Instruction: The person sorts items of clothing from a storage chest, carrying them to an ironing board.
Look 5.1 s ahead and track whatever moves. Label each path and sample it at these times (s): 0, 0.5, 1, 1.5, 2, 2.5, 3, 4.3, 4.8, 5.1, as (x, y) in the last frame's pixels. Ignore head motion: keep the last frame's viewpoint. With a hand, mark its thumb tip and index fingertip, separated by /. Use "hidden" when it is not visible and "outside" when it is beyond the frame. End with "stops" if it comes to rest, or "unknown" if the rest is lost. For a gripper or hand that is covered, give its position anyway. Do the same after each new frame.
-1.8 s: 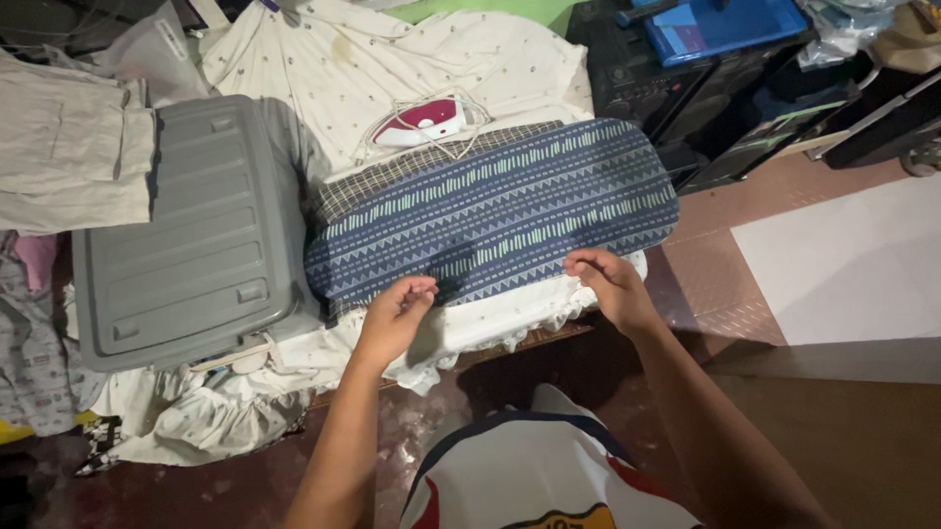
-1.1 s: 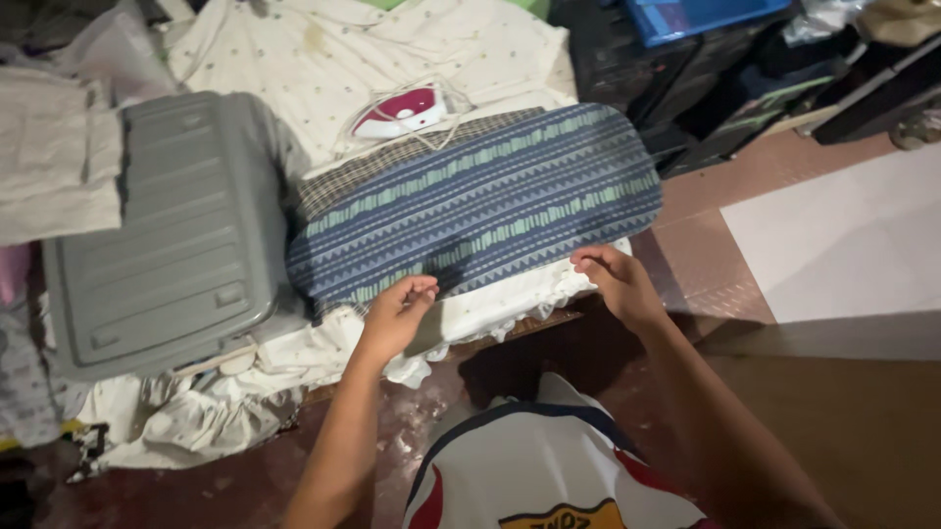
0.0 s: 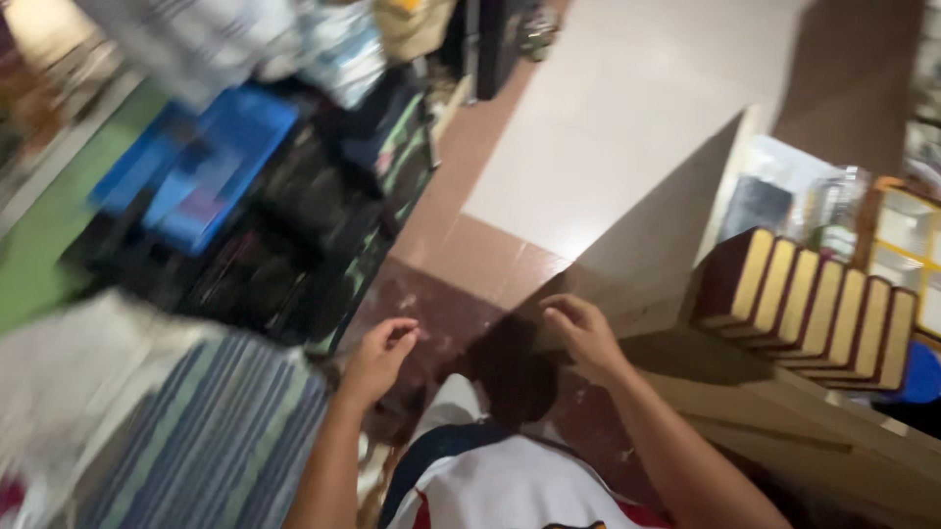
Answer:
left hand: (411, 337)/(412, 327) (453, 169)/(459, 165) (543, 47)/(549, 51) outside outside outside outside outside outside outside
right hand: (550, 314)/(543, 307) (557, 198)/(552, 198) (636, 93)/(632, 93) (774, 46)/(769, 48) (910, 76)/(909, 80) outside outside outside outside outside

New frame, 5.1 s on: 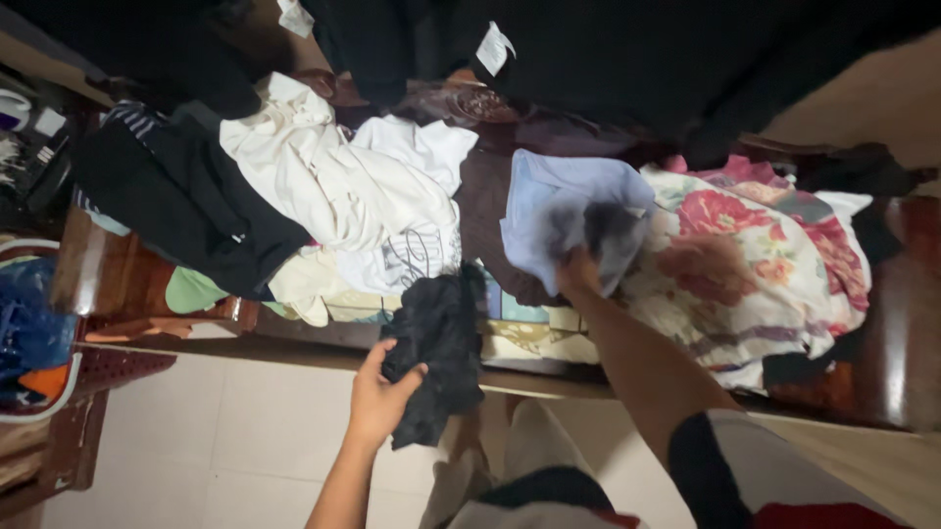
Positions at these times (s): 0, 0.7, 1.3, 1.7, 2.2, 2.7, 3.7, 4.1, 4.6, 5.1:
black garment: (437, 354) (488, 376) outside outside outside outside outside outside outside outside
light blue garment: (576, 220) (620, 372) outside outside outside outside outside outside outside outside
left hand: (424, 371)/(408, 347) (476, 396)/(461, 358) outside outside outside outside outside outside outside outside
right hand: (556, 257)/(570, 251) (665, 404)/(662, 379) outside outside outside outside outside outside outside outside

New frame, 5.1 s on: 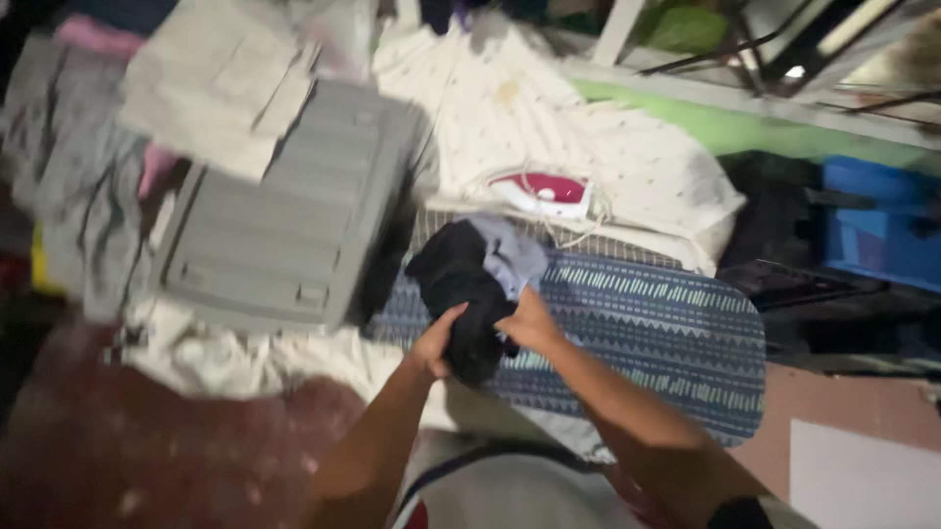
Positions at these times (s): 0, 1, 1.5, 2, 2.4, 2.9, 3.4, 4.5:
black garment: (460, 291) (430, 166) hidden hidden hidden hidden hidden hidden
light blue garment: (515, 257) (497, 175) (497, 175) hidden hidden hidden hidden hidden
left hand: (465, 302)/(483, 313) (488, 357)/(498, 333) (698, 469)/(714, 453) outside outside outside outside outside
right hand: (498, 323)/(507, 279) (618, 403)/(623, 391) outside outside outside outside outside outside

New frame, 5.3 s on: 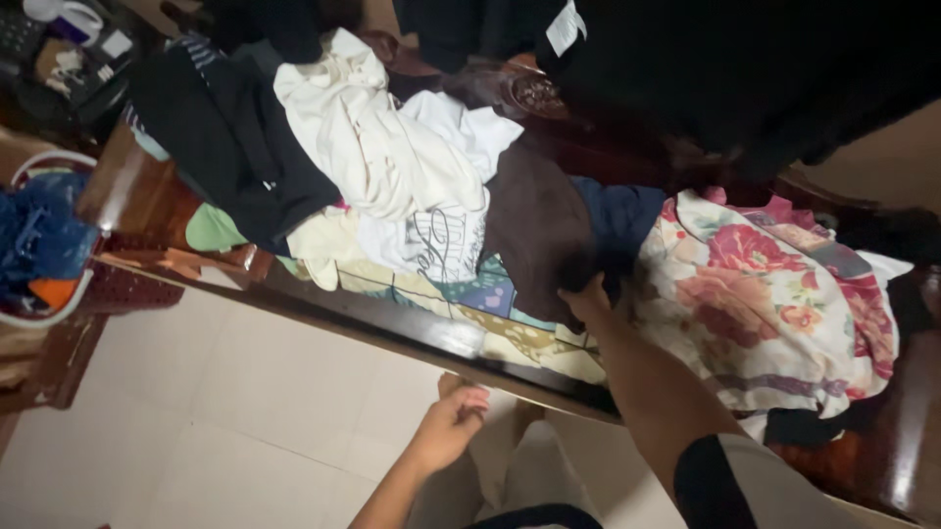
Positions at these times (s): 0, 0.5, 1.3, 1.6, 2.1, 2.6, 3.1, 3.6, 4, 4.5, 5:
dark brown garment: (538, 228) (514, 237) (528, 280) (512, 320) (496, 315) (543, 379) (583, 488) outside outside outside outside
left hand: (475, 414)/(483, 397) (521, 373)/(534, 359) (512, 343)/(515, 306) (490, 337)/(484, 310) (470, 339)/(470, 326) (514, 378)/(515, 337) (524, 488)/(547, 431) outside outside outside outside
right hand: (557, 288)/(594, 271) (504, 287)/(517, 275) (533, 335)/(527, 320) (588, 326)/(586, 327) (532, 344)/(535, 289) (542, 371)/(528, 323) (631, 482)/(632, 432) outside outside outside outside

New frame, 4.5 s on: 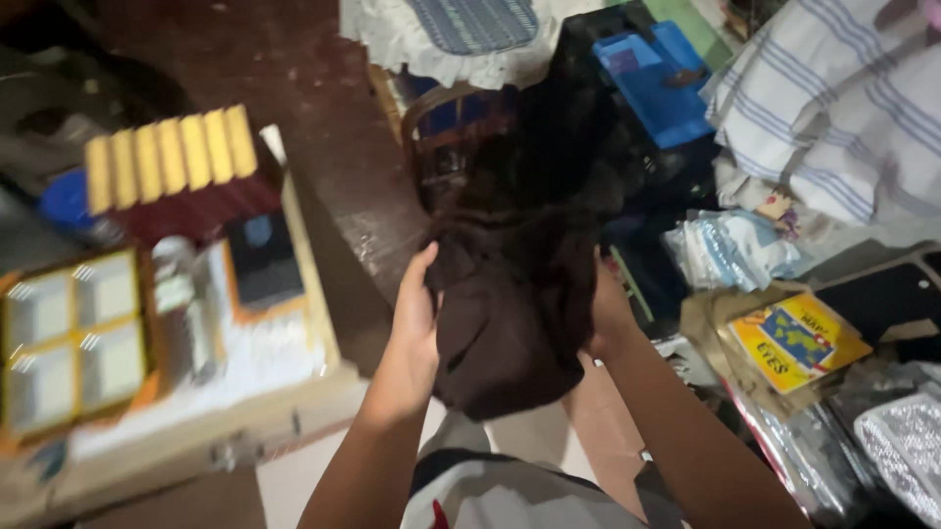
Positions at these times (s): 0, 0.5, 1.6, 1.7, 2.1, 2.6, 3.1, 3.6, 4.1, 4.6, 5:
dark brown garment: (513, 312) (497, 128) outside outside outside outside outside outside outside hidden hidden
left hand: (435, 246)/(467, 245) (454, 43)/(484, 47) outside outside outside outside outside outside (431, 17)/(447, 25) (451, 107)/(466, 122) (532, 182)/(542, 197)
right hand: (592, 242)/(552, 238) (529, 139)/(525, 120) outside outside outside outside outside outside (403, 89)/(417, 100) (397, 159)/(408, 170) (481, 221)/(489, 233)

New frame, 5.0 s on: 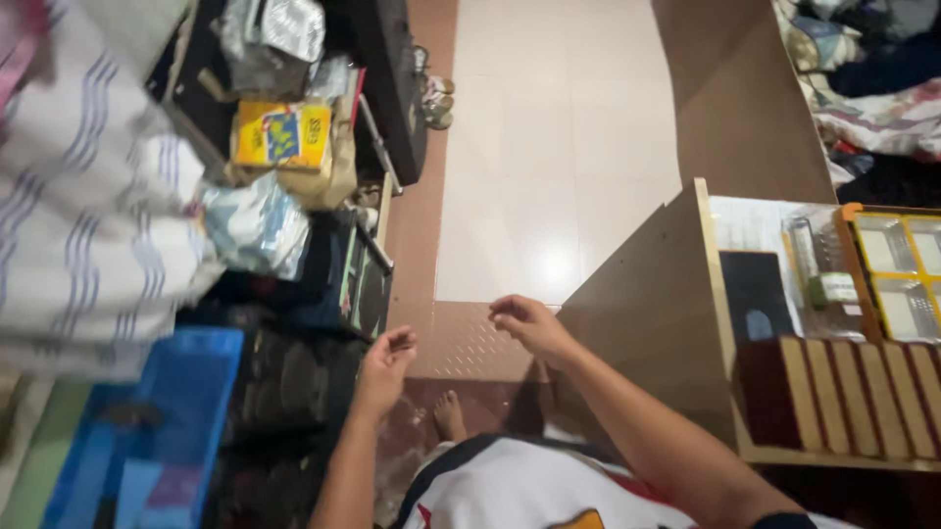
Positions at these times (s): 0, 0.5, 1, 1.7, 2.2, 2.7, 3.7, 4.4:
navy blue garment: (890, 71) (890, 71) (890, 71) (890, 71) (890, 71) (890, 71) (879, 98) (916, 28)
left hand: (412, 350)/(410, 331) (412, 185)/(413, 172) (497, 68)/(499, 61) (630, 2)/(638, 3) outside outside (801, 50)/(806, 55) (840, 11)/(855, 11)
right hand: (497, 312)/(490, 304) (506, 174)/(503, 169) (609, 69)/(605, 69) (724, 68)/(723, 74) (792, 73)/(791, 78) (826, 63)/(822, 71) (807, 110)/(832, 123) (875, 54)/(892, 56)

